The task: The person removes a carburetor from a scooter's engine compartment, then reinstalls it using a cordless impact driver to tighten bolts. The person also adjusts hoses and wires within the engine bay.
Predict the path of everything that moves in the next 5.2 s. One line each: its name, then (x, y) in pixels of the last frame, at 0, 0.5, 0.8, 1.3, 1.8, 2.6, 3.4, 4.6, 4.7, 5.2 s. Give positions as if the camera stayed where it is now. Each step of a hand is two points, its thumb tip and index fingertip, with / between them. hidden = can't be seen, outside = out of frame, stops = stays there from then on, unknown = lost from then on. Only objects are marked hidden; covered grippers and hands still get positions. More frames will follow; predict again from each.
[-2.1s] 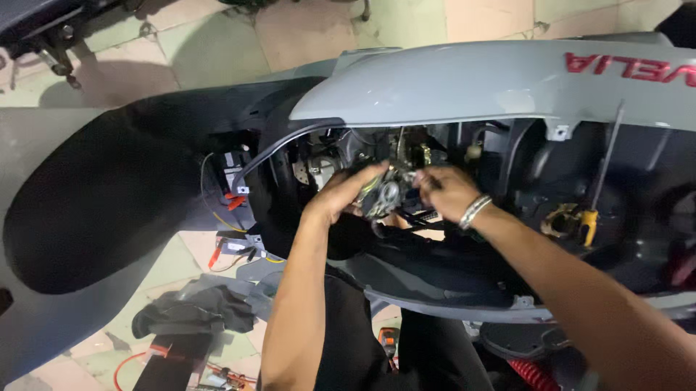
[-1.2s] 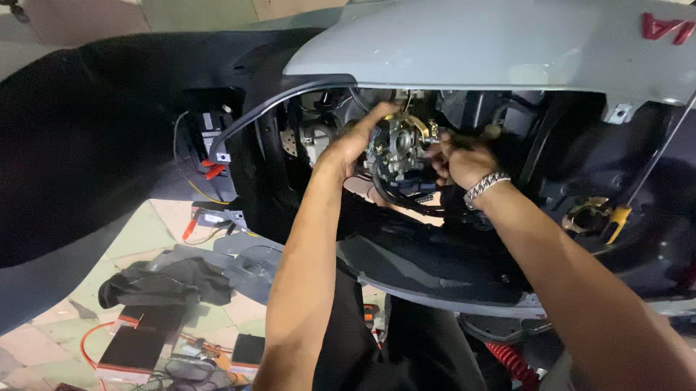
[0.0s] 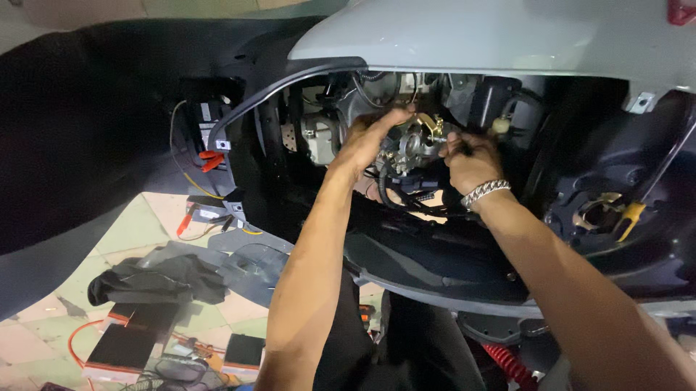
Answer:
metal carburetor: (413, 142) (406, 135) (397, 131) (390, 127) (378, 140) (379, 153) (385, 170) stops
throttle cable with metal end: (446, 138) (445, 130) (443, 138) (427, 122) (417, 133) (418, 150) (413, 166) (409, 168) (407, 168) (398, 167)
left hand: (405, 113)/(366, 119) (408, 121)/(399, 111) (412, 140)/(391, 111) (394, 158)/(376, 108) (384, 173)/(364, 118) (386, 186)/(373, 135) (386, 169)/(389, 150) stops
right hand: (449, 131)/(442, 152) (450, 138)/(444, 141) (448, 134)/(449, 141) (434, 123)/(425, 138) (426, 135)/(415, 150) (412, 155)/(410, 150) (400, 175)/(406, 162) (395, 177)/(399, 168) (394, 176)/(398, 168) (404, 161)/(397, 168)

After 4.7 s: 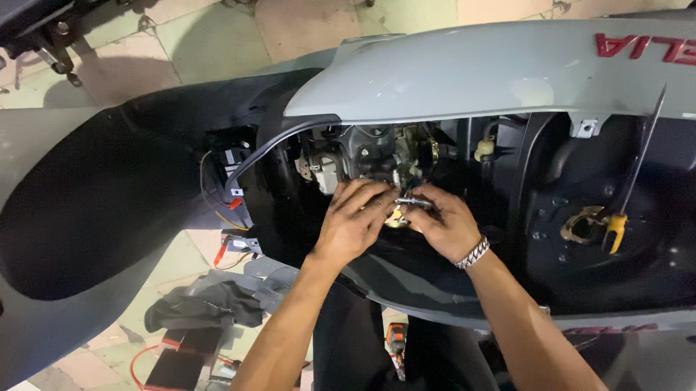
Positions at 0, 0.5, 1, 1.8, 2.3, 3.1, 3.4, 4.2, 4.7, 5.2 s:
left hand: (386, 209)/(395, 191) (391, 207)/(395, 188) (397, 218)/(400, 192) (389, 215)/(394, 185) (386, 224)/(389, 199) (385, 228)/(392, 209) (384, 221)/(389, 203) (378, 186)/(373, 169) (379, 188)/(369, 175) (380, 193)/(367, 181)
right hand: (404, 210)/(409, 201) (412, 195)/(408, 200) (417, 187)/(415, 203) (415, 187)/(417, 200) (415, 187)/(418, 202) (412, 184)/(414, 195) (412, 185)/(416, 199) (406, 196)/(408, 192) (411, 202)/(411, 186) (421, 216)/(441, 176)

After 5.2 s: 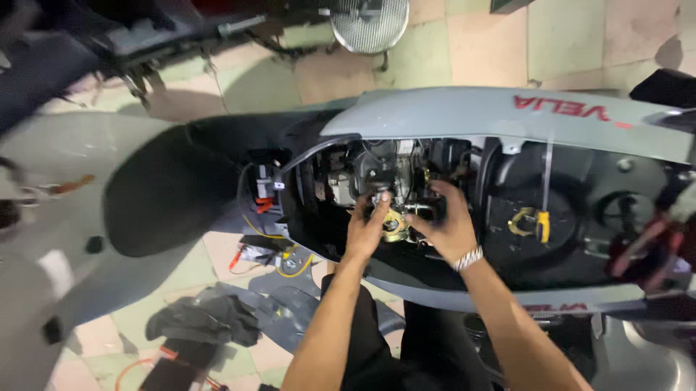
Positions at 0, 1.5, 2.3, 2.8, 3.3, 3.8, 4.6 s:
metal carburetor: (393, 219) (398, 235) stops
left hand: (386, 198)/(376, 194) (414, 229)/(410, 212) (408, 227)/(407, 217) (401, 225)/(400, 215) (399, 225)/(396, 214) (407, 226)/(405, 215) (406, 229)/(406, 220)
right hand: (415, 219)/(432, 190) (379, 233)/(392, 222) stops

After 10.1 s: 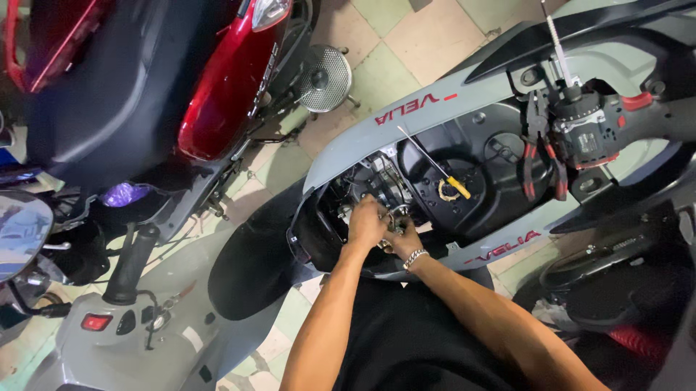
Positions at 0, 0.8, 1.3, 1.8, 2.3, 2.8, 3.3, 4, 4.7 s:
metal carburetor: (391, 230) (393, 232) (390, 232) (390, 231) (390, 232) (390, 232) (391, 230) (383, 208) (386, 211)
throttle cable with metal end: (401, 207) (401, 207) (401, 207) (401, 207) (401, 207) (401, 207) (401, 207) (401, 207) (400, 190)
left hand: (385, 217)/(382, 212) (387, 220)/(380, 211) (388, 222)/(381, 214) (385, 220)/(382, 213) (385, 218)/(381, 214) (388, 217)/(385, 211) (391, 213)/(385, 203) (369, 199)/(370, 192) (368, 200)/(375, 193)
right hand: (380, 231)/(393, 219) (380, 232)/(395, 220) (380, 232)/(394, 221) (378, 234)/(392, 220) (378, 234)/(393, 221) (379, 232)/(394, 220) (382, 229)/(395, 220) (385, 192)/(379, 176) (385, 192)/(380, 195)

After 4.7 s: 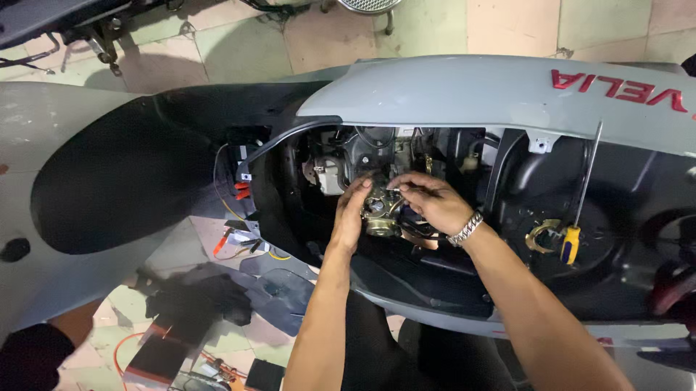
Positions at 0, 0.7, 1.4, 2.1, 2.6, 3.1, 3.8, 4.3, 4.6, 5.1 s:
metal carburetor: (382, 213) (384, 211) (385, 206) (376, 203) (382, 198) (380, 199) (377, 198) (374, 194) (380, 199) (381, 200)
throttle cable with metal end: (402, 190) (407, 189) (412, 184) (387, 185) (399, 180) (398, 184) (395, 182) (406, 175) stops
left hand: (366, 183)/(373, 177) (370, 184)/(375, 177) (371, 179)/(376, 173) (352, 173)/(351, 175) (378, 179)/(377, 171) (376, 182)/(376, 173) (373, 186)/(372, 172) (387, 206)/(359, 174) (368, 188)/(360, 177) (367, 185)/(367, 177)
right hand: (401, 189)/(390, 188) (407, 180)/(411, 194) (419, 173)/(415, 195) (375, 168)/(383, 186) (391, 163)/(399, 185) (389, 166)/(400, 188) (385, 171)/(398, 172) (392, 169)/(401, 164) (393, 171)/(399, 169) (388, 171)/(398, 163)

